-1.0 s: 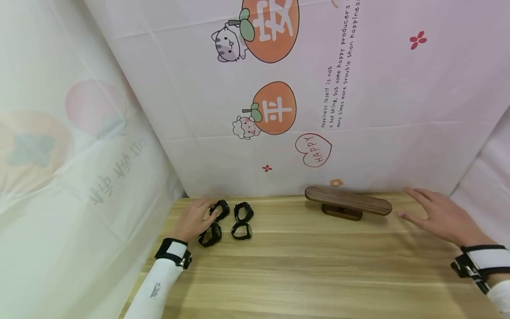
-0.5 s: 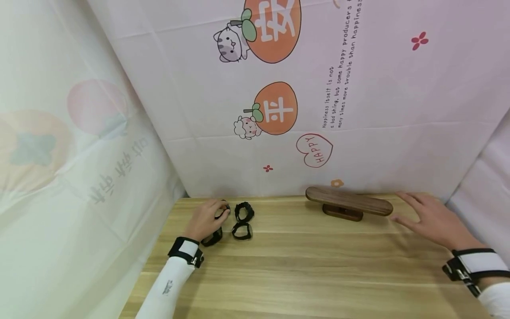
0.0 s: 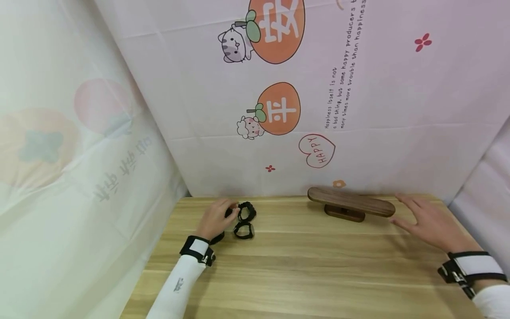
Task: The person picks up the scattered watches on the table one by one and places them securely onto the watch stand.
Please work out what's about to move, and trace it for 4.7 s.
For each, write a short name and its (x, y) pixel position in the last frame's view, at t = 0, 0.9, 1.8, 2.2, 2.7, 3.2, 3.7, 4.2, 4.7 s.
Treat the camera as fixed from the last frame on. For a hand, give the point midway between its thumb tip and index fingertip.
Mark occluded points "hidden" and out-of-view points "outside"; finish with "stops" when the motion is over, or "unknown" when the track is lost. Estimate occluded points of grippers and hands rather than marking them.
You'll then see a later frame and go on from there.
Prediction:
left hand: (243, 207) (264, 204) (282, 200) (290, 203) (300, 202) (305, 200) (308, 197) (311, 195) (316, 192)

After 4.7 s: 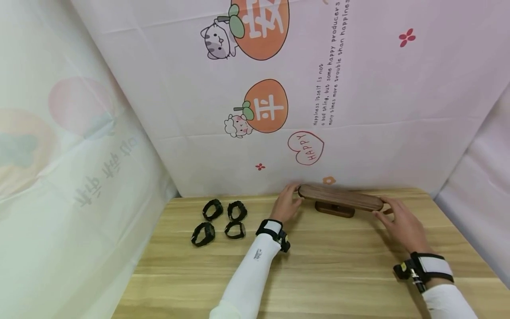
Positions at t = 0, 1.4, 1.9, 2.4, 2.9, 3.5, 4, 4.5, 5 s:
wooden watch stand: (339, 199) (331, 199) (323, 201) (315, 201) (305, 201) (297, 202) stops
left hand: (306, 190) (302, 193) (295, 196) (287, 197) (278, 198) (270, 200) (268, 200) (261, 200) (251, 219)
right hand: (382, 205) (373, 204) (365, 203) (356, 202) (346, 201) (336, 200) (335, 200) (333, 199) (331, 196)

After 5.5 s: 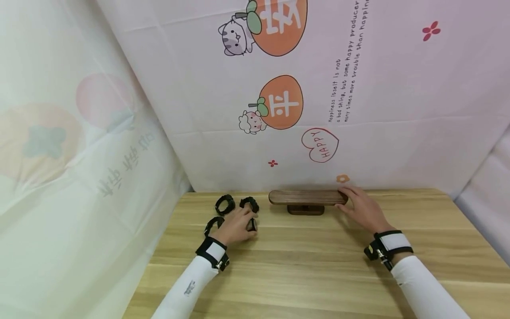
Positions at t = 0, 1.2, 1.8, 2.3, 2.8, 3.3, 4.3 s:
black watch with glossy round face: (250, 225) (253, 225) (255, 224) (257, 221) (258, 219) (259, 215) (260, 208)
left hand: (263, 225) (261, 225) (261, 223) (264, 220) (264, 219) (265, 215) (265, 208)

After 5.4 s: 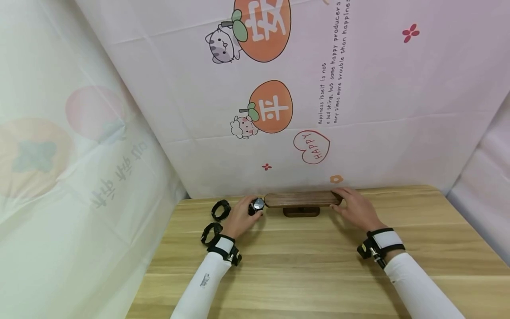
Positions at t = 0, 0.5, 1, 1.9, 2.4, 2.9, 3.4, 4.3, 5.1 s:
black watch with glossy round face: (257, 205) (260, 204) (262, 201) (269, 200) (271, 200) (271, 201) (271, 200) (275, 200) (282, 199)
left hand: (265, 205) (267, 202) (270, 201) (275, 200) (278, 201) (278, 201) (279, 200) (283, 200) (290, 199)

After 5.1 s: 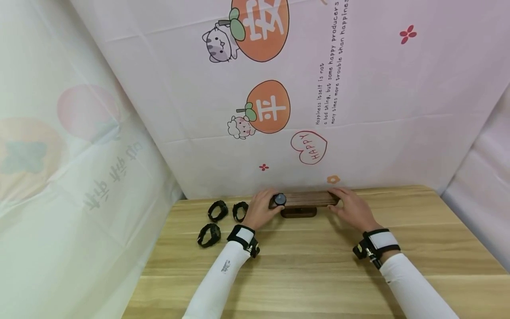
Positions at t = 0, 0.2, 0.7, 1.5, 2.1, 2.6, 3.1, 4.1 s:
black watch with glossy round face: (279, 199) (280, 200) (284, 199) (285, 199) (288, 199) stops
left hand: (287, 200) (289, 200) (292, 200) (294, 199) (296, 199) (297, 199) (297, 199) (285, 197)

